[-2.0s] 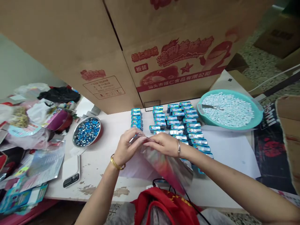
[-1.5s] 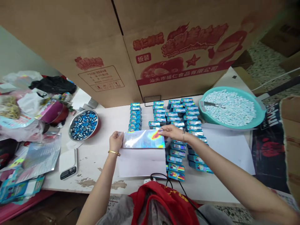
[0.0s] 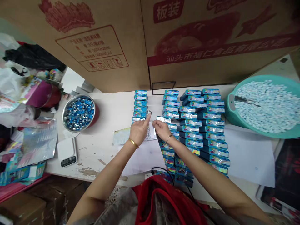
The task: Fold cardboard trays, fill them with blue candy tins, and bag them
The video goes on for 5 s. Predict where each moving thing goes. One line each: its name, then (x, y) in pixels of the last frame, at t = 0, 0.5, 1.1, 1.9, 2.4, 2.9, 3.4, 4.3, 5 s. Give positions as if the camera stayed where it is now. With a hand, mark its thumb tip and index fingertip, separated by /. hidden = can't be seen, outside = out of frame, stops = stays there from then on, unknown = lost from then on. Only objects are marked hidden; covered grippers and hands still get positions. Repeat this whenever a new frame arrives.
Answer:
small holographic label: hidden (147, 123) (142, 104) (142, 104) (142, 102) (142, 102) (140, 102) stops
small holographic label: (150, 112) (132, 102) (131, 89) (131, 88) (132, 88) (132, 88) (123, 93) (142, 107) (139, 109)
left hand: (146, 125)/(150, 114) (143, 119)/(135, 102) (139, 103)/(131, 93) (136, 101)/(129, 89) (138, 101)/(131, 90) (137, 101)/(130, 89) (138, 102)/(126, 93) (137, 107)/(137, 108) (138, 108)/(131, 103)
right hand: (152, 123)/(153, 127) (151, 123)/(153, 129) (146, 102)/(147, 109) (149, 102)/(149, 106) (146, 101)/(149, 104) (148, 102)/(149, 105) (146, 107)/(143, 106) (147, 107)/(147, 111) (144, 112)/(144, 114)

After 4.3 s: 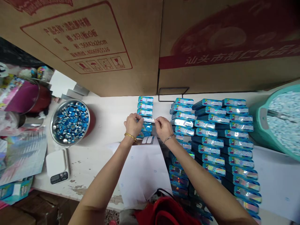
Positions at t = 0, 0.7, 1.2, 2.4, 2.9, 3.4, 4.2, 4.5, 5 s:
holographic sticker sheet with white backing: (142, 172) (142, 172) (146, 171) (175, 170) (205, 147) (210, 138) stops
small holographic label: hidden hidden hidden hidden (160, 151) (148, 132) (146, 128) stops
small holographic label: hidden hidden hidden (191, 122) (138, 121) (133, 113) (124, 114) (130, 128) (147, 138)
left hand: (142, 119)/(142, 120) (144, 120)/(135, 113) (144, 151)/(146, 150) (181, 145)/(197, 130) (155, 150)/(136, 127) (144, 132)/(131, 117) (144, 127)/(126, 115) (138, 132)/(133, 129) (140, 136)/(139, 138)
right hand: (155, 120)/(155, 125) (151, 126)/(150, 128) (155, 149)/(156, 148) (201, 140)/(195, 136) (247, 141)/(245, 127) (155, 133)/(155, 139) (155, 133)/(152, 129) (159, 134)/(156, 126) (154, 137)/(154, 141)

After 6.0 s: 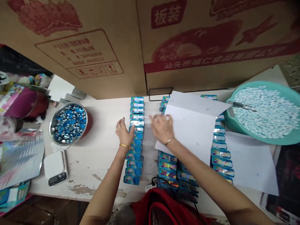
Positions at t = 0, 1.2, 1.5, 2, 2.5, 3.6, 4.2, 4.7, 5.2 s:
holographic sticker sheet with white backing: (190, 127) (180, 141) (184, 144) (191, 144) (193, 144) (189, 140) stops
small holographic label: hidden hidden hidden hidden (195, 124) (140, 139) (138, 137) stops
small holographic label: hidden hidden hidden (192, 101) (180, 105) (126, 127) (125, 127) (136, 144) (139, 145)
left hand: (134, 124)/(126, 117) (181, 115)/(181, 113) (184, 122)/(186, 122) (181, 117)/(190, 104) (188, 124)/(179, 107) (136, 138)/(125, 131) (136, 136)/(122, 128) (132, 146)/(131, 147) (133, 143)/(133, 146)
right hand: (155, 122)/(153, 115) (190, 113)/(188, 117) (188, 112)/(187, 117) (194, 112)/(195, 118) (201, 113)/(198, 115) (145, 138)/(148, 143) (146, 139)/(144, 137) (151, 140)/(146, 142) (143, 143)/(147, 148)

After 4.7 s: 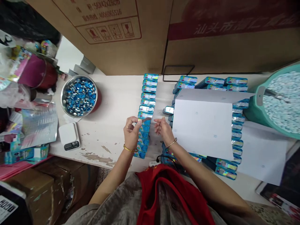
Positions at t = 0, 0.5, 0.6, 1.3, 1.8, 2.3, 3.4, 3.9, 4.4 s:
holographic sticker sheet with white backing: (204, 123) (204, 123) (204, 123) (204, 123) (204, 123) (208, 127) (217, 138) (210, 136) (209, 136)
small holographic label: hidden hidden hidden hidden hidden hidden hidden (208, 129) (149, 137)
small holographic label: hidden hidden hidden hidden hidden hidden (211, 91) (204, 105) (133, 120)
left hand: (141, 121)/(139, 123) (141, 121)/(140, 123) (141, 121)/(140, 123) (142, 121)/(129, 115) (164, 81)/(164, 79) (195, 101)/(194, 103) (197, 106)/(212, 92) (199, 130)/(200, 109) (144, 135)/(132, 123)
right hand: (161, 118)/(154, 121) (151, 121)/(154, 127) (150, 121)/(153, 125) (151, 127)/(150, 121) (197, 87)/(203, 77) (208, 108)/(206, 100) (209, 103)/(207, 109) (213, 110)/(212, 106) (154, 138)/(155, 141)

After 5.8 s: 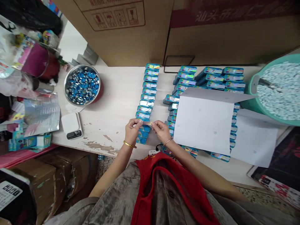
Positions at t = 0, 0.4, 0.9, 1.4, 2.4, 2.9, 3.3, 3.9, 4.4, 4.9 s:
holographic sticker sheet with white backing: (204, 120) (204, 120) (204, 120) (202, 120) (203, 123) (200, 127) (206, 126) (207, 128) stops
small holographic label: hidden hidden hidden hidden hidden hidden hidden (192, 111) (148, 132) (148, 131)
small holographic label: hidden hidden hidden hidden hidden hidden (204, 76) (190, 91) (135, 118) (134, 118)
left hand: (142, 121)/(140, 123) (140, 121)/(139, 123) (140, 121)/(129, 114) (190, 87)/(191, 82) (186, 102)/(185, 100) (190, 101)/(191, 101) (194, 98)/(198, 84) (190, 111)/(188, 92) (143, 132)/(132, 121) (143, 131)/(133, 120)
right hand: (152, 122)/(153, 128) (151, 123)/(152, 127) (148, 120)/(149, 124) (201, 92)/(200, 99) (197, 101)/(198, 94) (195, 95)/(194, 102) (201, 95)/(199, 101) (206, 99)/(205, 97) (155, 132)/(155, 136) (150, 132)/(154, 135)

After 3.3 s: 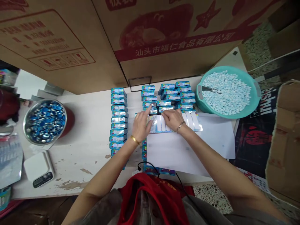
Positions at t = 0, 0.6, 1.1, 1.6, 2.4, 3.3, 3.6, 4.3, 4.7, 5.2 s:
small holographic label: hidden (153, 135) (121, 164) (123, 161) (122, 155) (119, 156) stops
small holographic label: (152, 104) (141, 123) (102, 154) (103, 153) (98, 148) (121, 169) (122, 166) (116, 167) stops
left hand: (154, 121)/(153, 109) (151, 136)/(142, 121) (115, 165)/(104, 155) (117, 162)/(106, 152) (120, 154)/(103, 147) (117, 166)/(116, 168) (118, 164)/(117, 166) (113, 148)/(109, 143) (157, 119)/(159, 113) (154, 122)/(155, 121)
right hand: (162, 114)/(164, 119) (167, 117)/(167, 114) (125, 163)/(129, 165) (124, 161)/(131, 163) (129, 153)/(130, 153) (128, 164)/(132, 168) (129, 161)/(131, 165) (134, 143)/(134, 142) (163, 130)/(164, 129) (158, 119)/(158, 123)

